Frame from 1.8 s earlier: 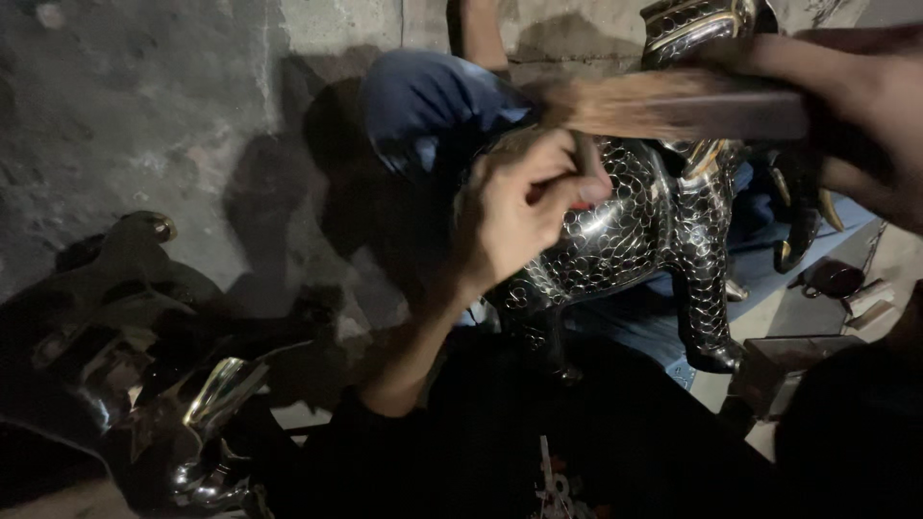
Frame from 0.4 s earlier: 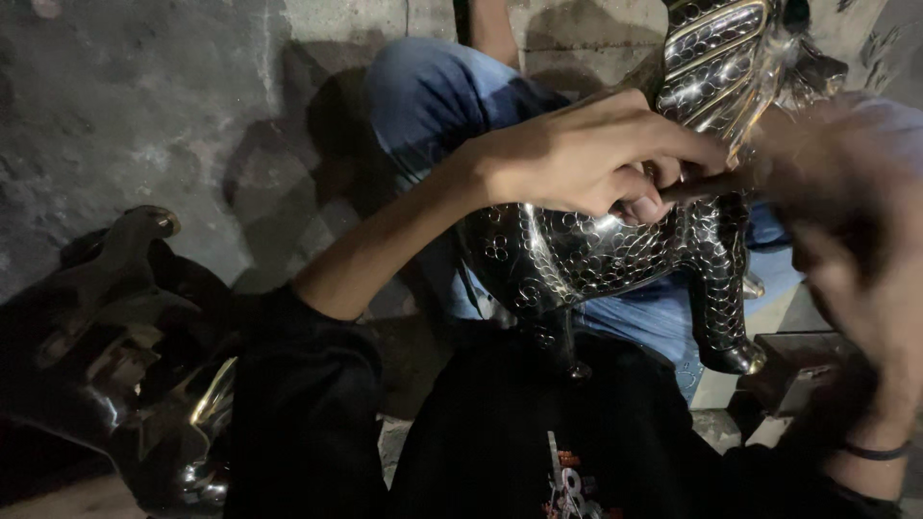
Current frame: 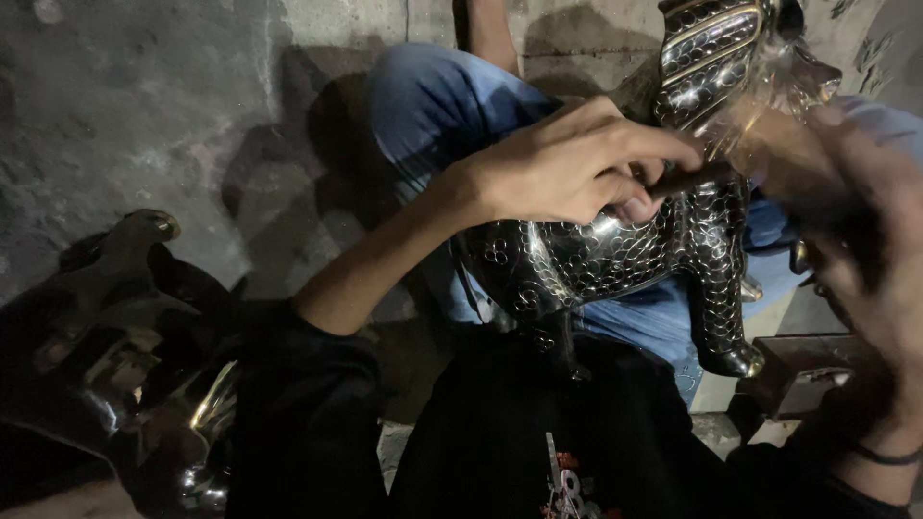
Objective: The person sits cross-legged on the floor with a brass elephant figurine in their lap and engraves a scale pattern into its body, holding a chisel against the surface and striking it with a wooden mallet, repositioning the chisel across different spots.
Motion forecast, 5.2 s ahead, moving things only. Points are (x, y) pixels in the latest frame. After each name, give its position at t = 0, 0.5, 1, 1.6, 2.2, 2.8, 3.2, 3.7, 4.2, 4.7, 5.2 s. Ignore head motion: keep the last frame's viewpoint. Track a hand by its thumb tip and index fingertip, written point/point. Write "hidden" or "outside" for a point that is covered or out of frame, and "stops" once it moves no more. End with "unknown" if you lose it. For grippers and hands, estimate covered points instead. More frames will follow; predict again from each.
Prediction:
metal chisel with red tip: (681, 182) (678, 203) (678, 174) (683, 185) (667, 167) (627, 133) (584, 132) (547, 129) (636, 142) (644, 159) (641, 168)
flat wooden mallet: (800, 161) (791, 198) (840, 210) (894, 207) (787, 150) (874, 36) (667, 3) (805, 11) (869, 59) (736, 116) (745, 158)
left hand: (646, 189)/(699, 156) (645, 202)/(689, 184) (649, 188)/(700, 174) (643, 189)/(679, 193) (641, 174)/(692, 150) (612, 163)/(619, 134) (581, 157)/(581, 145) (578, 149)/(572, 141) (610, 162)/(619, 149) (623, 182)/(650, 152) (622, 183)/(644, 170)
right hand: (816, 208)/(834, 174) (792, 256)/(850, 167) (764, 259)/(865, 183) (802, 230)/(857, 172) (808, 222)/(843, 121) (791, 125)/(808, 9) (754, 62)/outside (762, 97)/(721, 23) (803, 139)/(782, 68) (805, 166)/(815, 79) (769, 226)/(809, 119)

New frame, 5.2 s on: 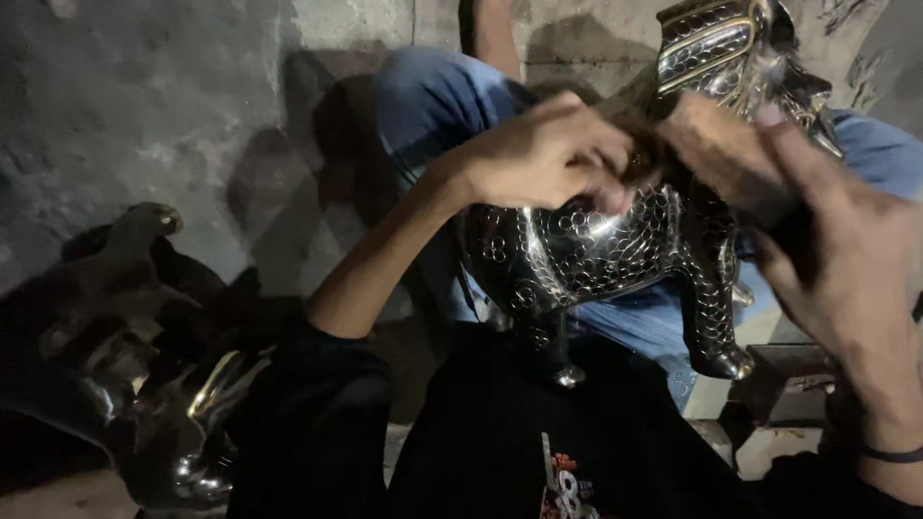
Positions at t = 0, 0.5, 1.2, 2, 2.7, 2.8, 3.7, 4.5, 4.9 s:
metal chisel with red tip: (637, 173) (657, 159) (649, 150) (608, 143) (552, 148) (543, 151) (608, 146) (624, 146) (612, 133)
flat wooden mallet: (738, 166) (855, 106) (868, 77) (700, 80) (590, 75) (587, 2) (833, 40) (737, 153) (854, 69)
left hand: (619, 187)/(640, 176) (622, 173)/(675, 142) (608, 162)/(652, 132) (596, 159)/(602, 149) (567, 166)/(564, 164) (566, 169)/(561, 167) (591, 172)/(599, 157) (600, 164)/(615, 158) (605, 168)/(614, 136)
right hand: (761, 233)/(800, 129) (797, 205)/(846, 131) (800, 185)/(807, 106) (747, 121)/(710, 34) (678, 68)/(588, 4) (681, 74)/(580, 12) (751, 150)/(745, 49) (751, 222)/(787, 128) (810, 166)/(826, 143)

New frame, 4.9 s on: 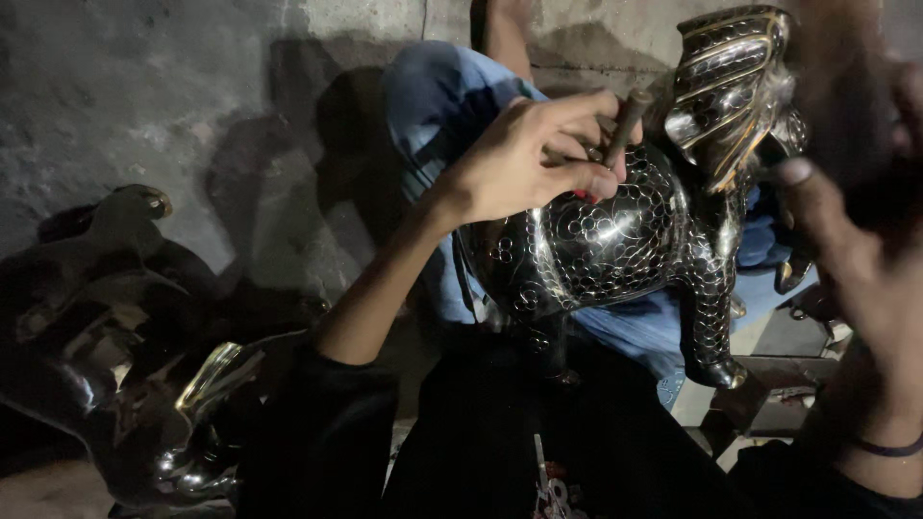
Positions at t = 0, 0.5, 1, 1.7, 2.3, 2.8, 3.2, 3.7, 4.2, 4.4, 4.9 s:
metal chisel with red tip: (619, 141) (633, 143) (620, 148) (569, 145) (518, 146) (439, 171) (448, 176) (546, 147) (573, 159) (570, 160) (553, 165)
flat wooden mallet: (851, 94) (815, 79) (708, 70) (640, 25) (917, 71) outside outside (920, 174) (861, 19) (685, 53) (619, 20)
left hand: (610, 175)/(620, 145) (598, 167)/(622, 160) (596, 171)/(613, 158) (569, 163)/(574, 154) (547, 166)/(541, 159) (470, 187)/(453, 165) (474, 189)/(457, 168) (569, 170)/(557, 146) (575, 184)/(582, 185) (574, 180)/(576, 178) (567, 185)/(565, 180)
right hand: (805, 185)/(820, 163) (778, 148)/(789, 92) (753, 160)/(738, 62) (722, 98)/(657, 28) (860, 139)/(848, 109) (863, 169)/(919, 147) (864, 160)/outside (902, 154)/(898, 153) (776, 62)/(755, 38) (740, 108)/(694, 41) (729, 91)/(663, 10)

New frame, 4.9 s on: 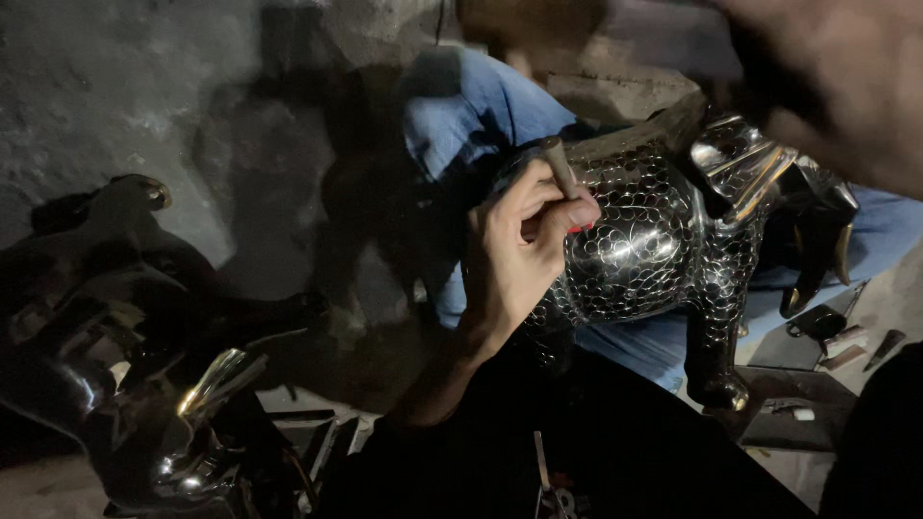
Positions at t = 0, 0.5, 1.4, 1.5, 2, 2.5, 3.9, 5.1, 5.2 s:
metal chisel with red tip: (565, 177) (561, 187) (620, 177) (627, 177) (654, 203) (597, 146) (577, 177) (535, 206) (535, 206)
flat wooden mallet: (642, 32) (618, 126) (705, 131) (776, 95) (831, 186) (881, 209) (668, 44) (536, 105) (529, 87)
left hand: (578, 198)/(577, 194) (576, 206)/(571, 201) (601, 199)/(613, 182) (603, 200)/(618, 183) (613, 203)/(645, 203) (601, 172)/(616, 155) (576, 199)/(581, 186) (575, 215)/(553, 208) (574, 216)/(552, 208)
right hand: (749, 112)/(688, 26) (750, 120)/(677, 45) (797, 200)/(759, 96) (800, 194)/(783, 104) (789, 269)/(853, 168) (798, 265)/(828, 226) (710, 113)/(666, 50) (686, 121)/(612, 47) (692, 123)/(616, 41)

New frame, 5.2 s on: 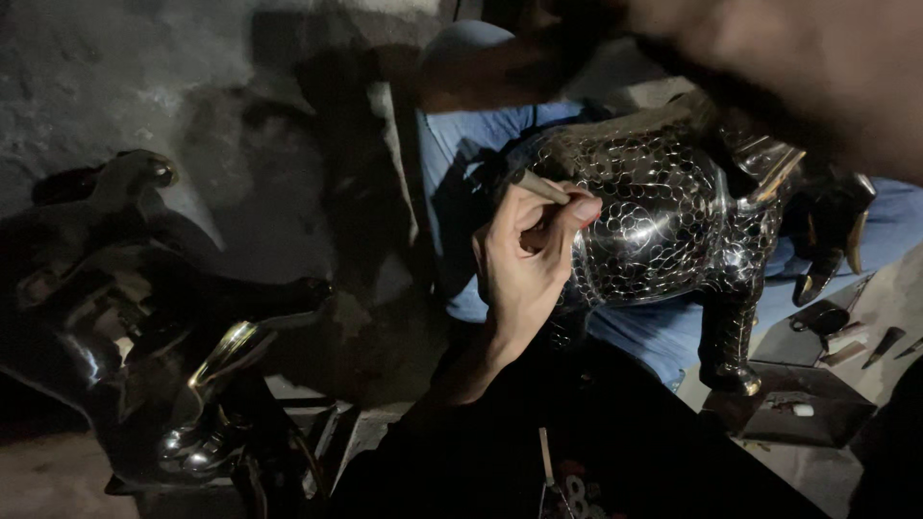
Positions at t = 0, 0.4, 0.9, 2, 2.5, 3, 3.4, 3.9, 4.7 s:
metal chisel with red tip: (549, 190) (556, 189) (591, 173) (661, 211) (679, 192) (684, 203) (647, 184) (601, 176) (601, 156)
flat wooden mallet: (548, 69) (513, 85) (624, 115) (879, 213) (819, 185) (893, 229) (764, 188) (820, 110) (673, 103)
left hand: (588, 201)/(567, 193) (586, 202)/(577, 192) (597, 197)/(599, 190) (619, 200)/(661, 196) (645, 208)/(671, 202) (647, 204)/(680, 206) (631, 205)/(652, 192) (606, 196)/(608, 188) (592, 175)/(596, 168)
right hand: (711, 108)/(639, 23) (711, 111)/(626, 20) (739, 114)/(647, 20) (815, 253)/(845, 170) (773, 253)/(859, 167) (782, 263)/(872, 169) (790, 266)/(835, 150) (800, 192)/(863, 86) (783, 171)/(735, 64)

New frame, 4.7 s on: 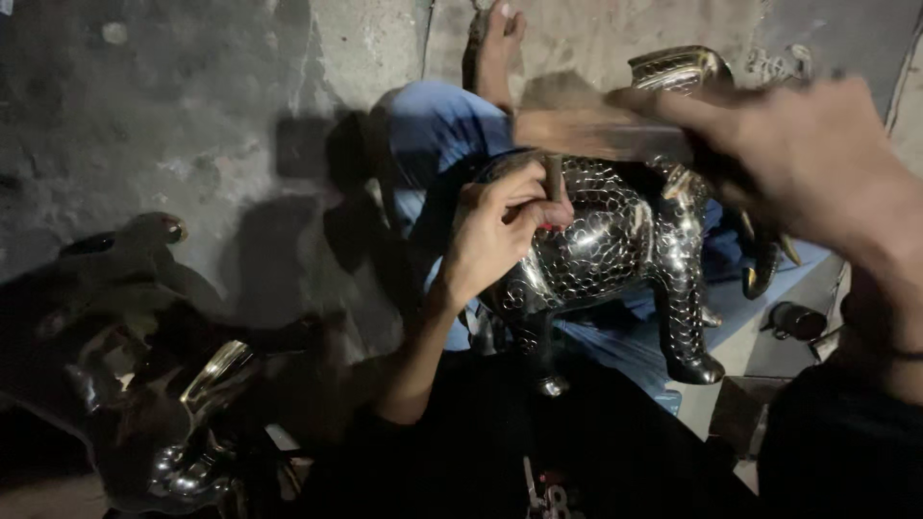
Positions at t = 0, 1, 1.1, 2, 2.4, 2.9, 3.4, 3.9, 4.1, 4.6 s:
metal chisel with red tip: (555, 185) (408, 207) (409, 201) (549, 121) (531, 132) (626, 190) (652, 196) (660, 203) (663, 205) (666, 218)
flat wooden mallet: (613, 137) (845, 224) (844, 223) (887, 270) (860, 275) (869, 271) (795, 178) (876, 157) (854, 167) (735, 204)
left hand: (551, 202)/(552, 195) (429, 212)/(419, 201) (428, 205)/(417, 194) (568, 160)/(559, 129) (560, 169)/(546, 130) (621, 228)/(629, 195) (628, 217)/(660, 183) (629, 206)/(670, 183) (629, 208)/(671, 183) (631, 232)/(678, 204)
right hand: (719, 185)/(656, 100) (807, 218)/(855, 210) (802, 214)/(847, 207) (922, 246)/(915, 246) (883, 245)/(906, 246) (868, 246)/(840, 257) (765, 227)/(841, 186) (740, 238)/(863, 171) (742, 248)/(836, 179) (720, 283)/(789, 197)

